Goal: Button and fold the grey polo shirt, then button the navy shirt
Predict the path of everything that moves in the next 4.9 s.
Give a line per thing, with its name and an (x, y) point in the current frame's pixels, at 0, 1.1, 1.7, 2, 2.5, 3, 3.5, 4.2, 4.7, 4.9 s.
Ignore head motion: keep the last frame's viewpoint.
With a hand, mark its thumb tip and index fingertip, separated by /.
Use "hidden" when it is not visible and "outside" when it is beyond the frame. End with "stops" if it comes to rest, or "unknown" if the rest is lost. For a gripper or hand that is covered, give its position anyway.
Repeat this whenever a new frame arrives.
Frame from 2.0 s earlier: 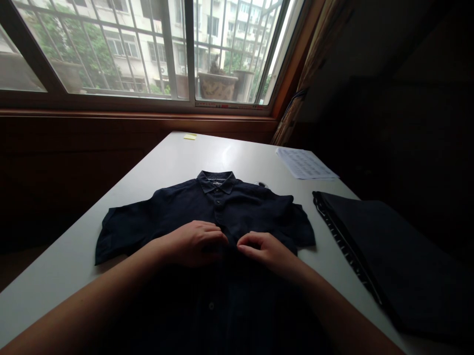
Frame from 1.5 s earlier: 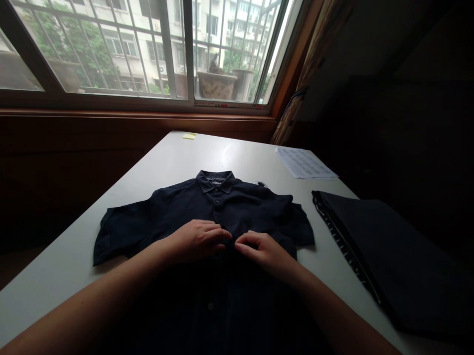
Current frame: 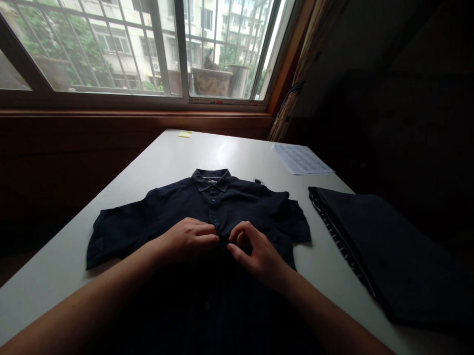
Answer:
left hand: (214, 245)/(213, 245) (207, 257)/(215, 259) (214, 253)/(206, 257) (216, 251)/(209, 254) (217, 249)/(209, 252) (217, 248)/(207, 253) (217, 248)/(207, 254) (218, 250)/(209, 254) (218, 251)/(212, 252) (218, 252)/(215, 252)
right hand: (231, 248)/(232, 241) (230, 245)/(228, 249) (229, 245)/(227, 249) (228, 246)/(226, 249) (226, 247)/(224, 250) (227, 247)/(224, 249) (228, 245)/(225, 251) (225, 250)/(223, 248) stops

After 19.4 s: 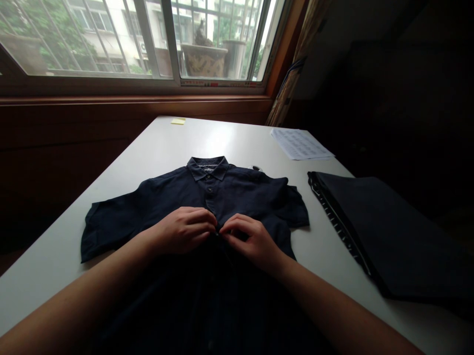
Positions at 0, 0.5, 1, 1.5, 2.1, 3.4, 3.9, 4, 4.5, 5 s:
left hand: (210, 233)/(216, 234) (210, 237)/(213, 240) (210, 229)/(217, 231) (204, 219)/(214, 221) (204, 220)/(213, 222) (209, 228)/(213, 233) (210, 230)/(213, 232) (210, 231)/(213, 231) (207, 225)/(211, 226) (205, 222)/(210, 224)
right hand: (225, 236)/(222, 235) (225, 237)/(222, 233) (227, 235)/(222, 232) (215, 264)/(228, 257) (229, 255)/(237, 259) (230, 255)/(236, 259) (231, 257)/(237, 262) (231, 257)/(237, 262) (227, 253)/(231, 259) (220, 263)/(225, 261)

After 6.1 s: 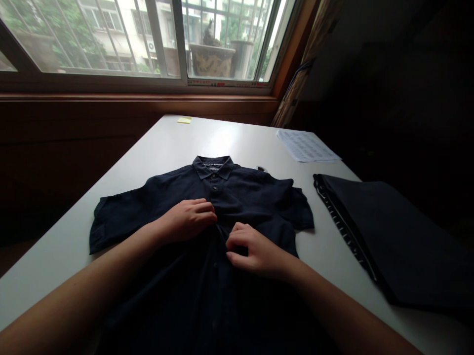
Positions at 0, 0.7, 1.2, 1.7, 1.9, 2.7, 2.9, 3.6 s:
left hand: (213, 222)/(216, 223) (213, 272)/(214, 267) (216, 263)/(208, 271) (225, 262)/(210, 267) (226, 260)/(213, 264) stops
right hand: (229, 257)/(232, 258) (233, 254)/(241, 257) (237, 254)/(245, 256) (236, 258)/(239, 254) stops

